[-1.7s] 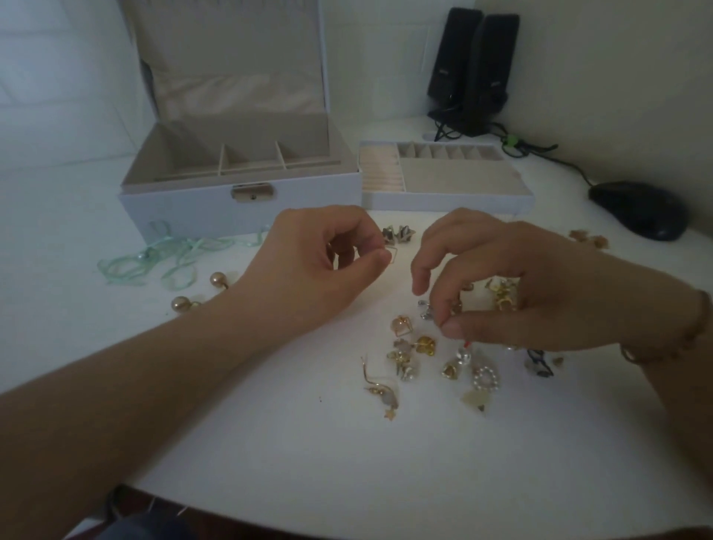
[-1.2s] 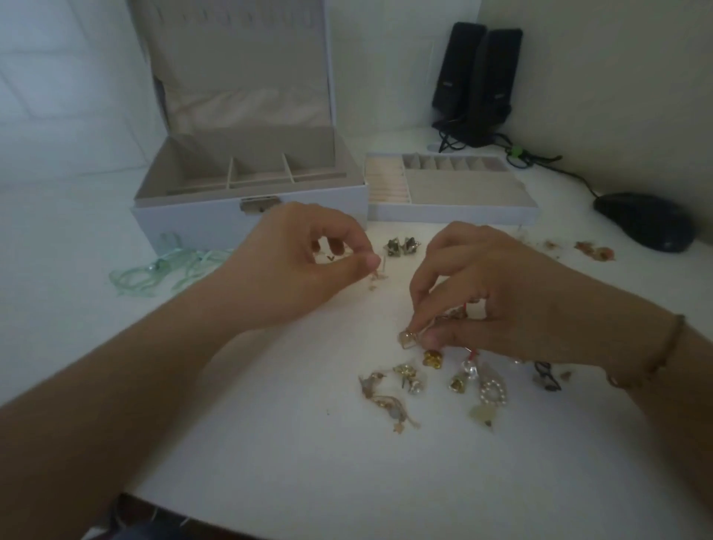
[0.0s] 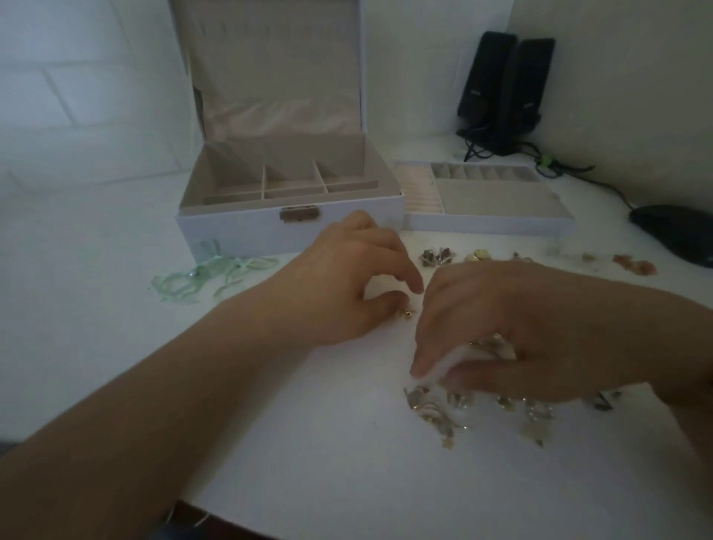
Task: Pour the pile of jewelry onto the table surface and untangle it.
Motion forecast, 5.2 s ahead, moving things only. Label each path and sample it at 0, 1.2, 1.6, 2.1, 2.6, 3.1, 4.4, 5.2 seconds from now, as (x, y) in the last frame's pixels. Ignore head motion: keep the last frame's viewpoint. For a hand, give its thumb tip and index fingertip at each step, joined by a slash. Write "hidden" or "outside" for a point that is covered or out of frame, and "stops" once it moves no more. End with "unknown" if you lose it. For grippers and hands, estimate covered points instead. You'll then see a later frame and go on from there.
dangling star earring: (438, 421) (433, 299) hidden hidden hidden hidden hidden hidden
dangling star earring: (417, 397) (427, 293) hidden hidden hidden hidden hidden hidden
silver bar earring: (486, 332) (486, 332) (486, 332) (490, 335) (489, 337) (481, 338) (477, 320) (472, 324)
pearl earring with red post: hidden hidden (505, 330) (505, 330) hidden hidden hidden (486, 323)
bronze chain-link earrings: hidden hidden (509, 303) (511, 315) (511, 341) (499, 351) hidden (506, 317)
left hand: (406, 299)/(421, 290) (410, 305)/(411, 294) (447, 329)/(461, 307) (480, 340)/(486, 329) (479, 342)/(479, 336) (474, 322)/(471, 325) (453, 283)/(460, 289) (463, 292)/(463, 300)
right hand: (427, 371)/(401, 358) (419, 293)/(437, 301) (508, 304)/(490, 288) (504, 348)/(479, 320) (512, 344)/(498, 332) (485, 348)/(473, 334) (484, 345)/(474, 328) (521, 313)/(534, 322)

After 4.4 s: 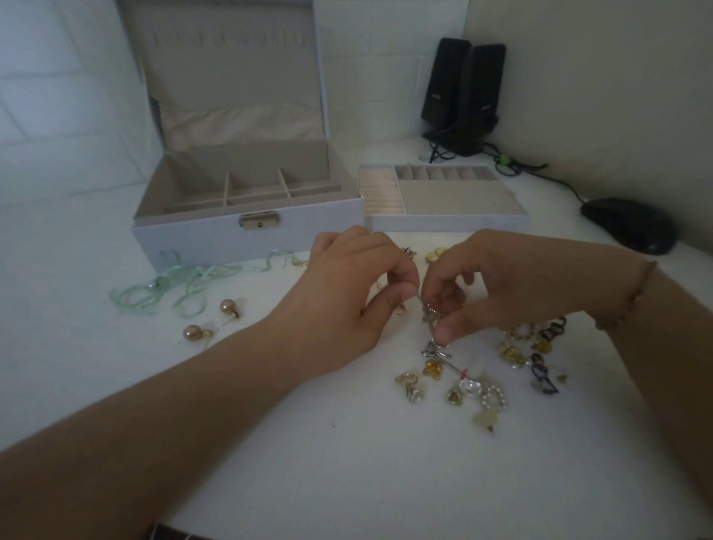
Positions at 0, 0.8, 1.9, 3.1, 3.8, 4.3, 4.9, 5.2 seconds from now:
silver bar earring: (429, 315) (424, 319) (401, 309) hidden hidden hidden (442, 282) (442, 282)
silver bar earring: (443, 359) (443, 359) (443, 359) (443, 359) (449, 363) (481, 350) hidden hidden
pearl earring with red post: hidden (437, 318) (418, 315) (427, 335) hidden hidden (425, 331) (425, 331)
bronze chain-link earrings: hidden (455, 311) (454, 314) (478, 283) (474, 264) (483, 243) (493, 206) (486, 215)
left hand: (407, 281)/(413, 286) (415, 289)/(415, 296) (398, 278)/(402, 287) (426, 318)/(434, 321) (441, 348)/(446, 350) (451, 332)/(446, 335) (428, 234)/(427, 240) (479, 265)/(462, 257)
right hand: (434, 338)/(427, 323) (467, 305)/(481, 314) (450, 283)/(465, 289) (474, 278)/(484, 278) (473, 261)/(475, 259) (485, 242)/(484, 238) (489, 194)/(494, 192) (482, 204)/(488, 204)

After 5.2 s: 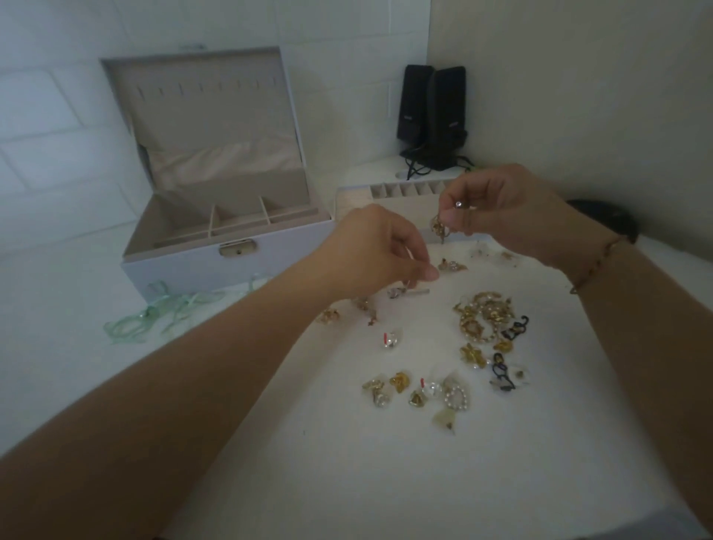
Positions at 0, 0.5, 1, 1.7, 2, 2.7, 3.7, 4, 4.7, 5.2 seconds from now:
bronze chain-link earrings: (441, 227) (446, 229) (453, 269) (447, 281) stops
flower earring with pearl drops: hidden hidden hidden hidden (482, 316) (454, 322) (437, 286) (436, 288) (450, 269) (436, 278)
left hand: (439, 273)/(425, 267) (443, 285)/(428, 276) (426, 298)/(426, 285) (405, 293)/(409, 285) (406, 306)/(414, 300) (391, 339)/(395, 340) (442, 296)/(435, 298) (430, 289)/(429, 291) (424, 299)/(423, 302) (437, 277)/(436, 281)
right hand: (437, 217)/(440, 217) (441, 222)/(444, 217) (456, 262)/(456, 260) (460, 286)/(448, 281) (478, 312)/(468, 313) (438, 309)/(426, 305) (453, 257)/(440, 240) (447, 286)/(432, 272) (467, 244)/(459, 238) (453, 253)/(444, 244)

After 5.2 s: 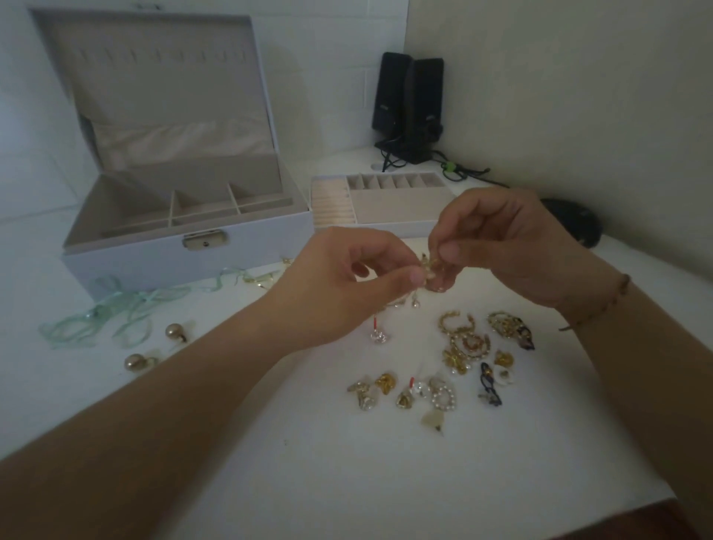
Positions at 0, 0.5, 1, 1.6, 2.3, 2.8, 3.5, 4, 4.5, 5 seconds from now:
flower earring with pearl drops: (426, 275) (415, 274) (410, 287) (412, 289) (412, 290) (411, 292) (413, 296) (416, 296) (412, 283) (415, 274)
flower earring with pearl drops: (456, 360) (456, 360) (456, 360) (456, 360) (456, 360) (456, 360) (456, 360) (456, 360) (443, 318) (429, 268)
small white and gold earring: hidden (500, 322) (503, 322) (514, 297) (493, 315) (484, 322) hidden hidden hidden (488, 321)
left hand: (427, 274)/(425, 278) (418, 258)/(412, 276) (430, 266)/(413, 282) (420, 268)/(413, 285) (418, 272)/(413, 288) (422, 273)/(413, 290) (425, 278)/(413, 291) (426, 282)/(413, 293) (416, 265)/(411, 276) (421, 254)/(410, 268)
right hand: (443, 250)/(433, 240) (467, 282)/(457, 274) (513, 321)/(493, 313) (511, 303)/(508, 298) (493, 335)/(484, 322) (488, 329)/(475, 314) (483, 327)/(465, 316) (471, 336)/(449, 322) (440, 319)/(431, 302) (431, 269)/(419, 247)

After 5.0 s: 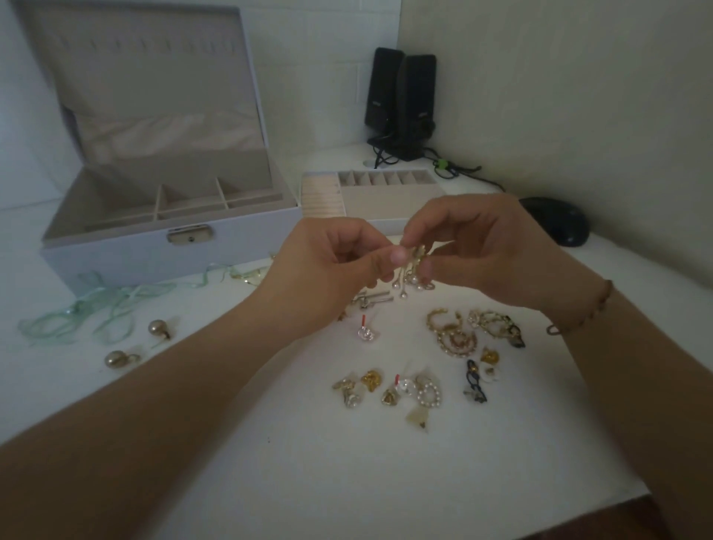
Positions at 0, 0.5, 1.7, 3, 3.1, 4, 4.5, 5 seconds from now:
pearl earring with red post: (365, 332) (365, 332) (365, 332) (369, 333) (368, 331) (380, 264) (381, 256) (378, 246)
pearl earring with red post: (403, 384) (403, 384) (403, 384) (403, 384) (403, 384) (389, 268) (407, 276) (479, 271)
flower earring with pearl drops: (402, 271) (456, 252) (451, 275) hidden hidden hidden hidden (452, 276)
flower earring with pearl drops: (417, 265) (462, 247) (455, 275) hidden hidden hidden hidden (452, 276)
left hand: (408, 250)/(397, 265) (387, 245)/(386, 258) (389, 245)/(387, 262) (374, 328)/(380, 314) (376, 330)/(379, 322) (383, 260)/(382, 255) (383, 262)/(383, 255) (380, 252)/(378, 247)
right hand: (418, 266)/(407, 244) (458, 253)/(445, 244) (449, 276)/(445, 263) (415, 338)/(398, 318) (418, 363)/(388, 334) (388, 269)/(386, 250) (406, 269)/(407, 256) (476, 275)/(466, 267)

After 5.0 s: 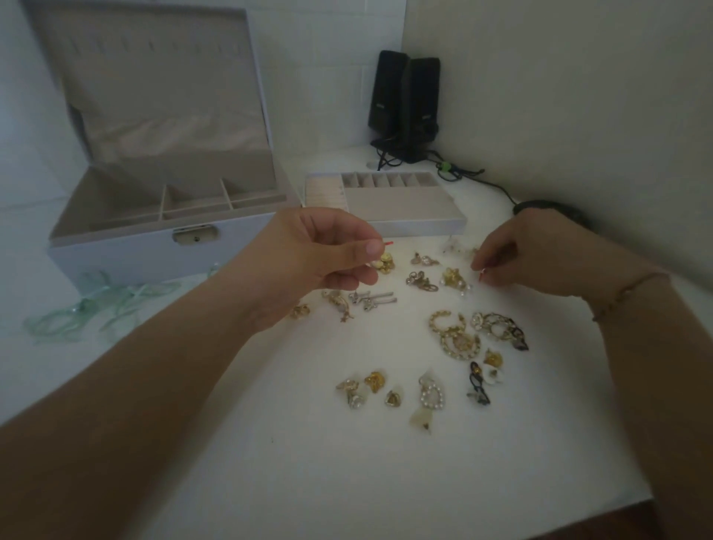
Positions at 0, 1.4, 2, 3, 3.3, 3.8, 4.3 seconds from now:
pearl earring with red post: (383, 247) (482, 269) (486, 280) stops
gold pearl hoop earrings: (455, 335) (455, 335) (455, 335) (449, 334) (445, 330) (461, 263) (530, 278)
left hand: (385, 253)/(383, 248) (393, 256)/(397, 246) (394, 258)/(395, 248) (396, 302)/(405, 292) (399, 301)/(408, 294) (395, 301)/(404, 294) (397, 310)/(407, 303)
right hand: (479, 278)/(470, 269) (476, 276)/(483, 260) (481, 299)/(478, 265) (439, 334)/(427, 323) (435, 333)/(431, 320) (455, 268)/(462, 267) (524, 269)/(542, 269)

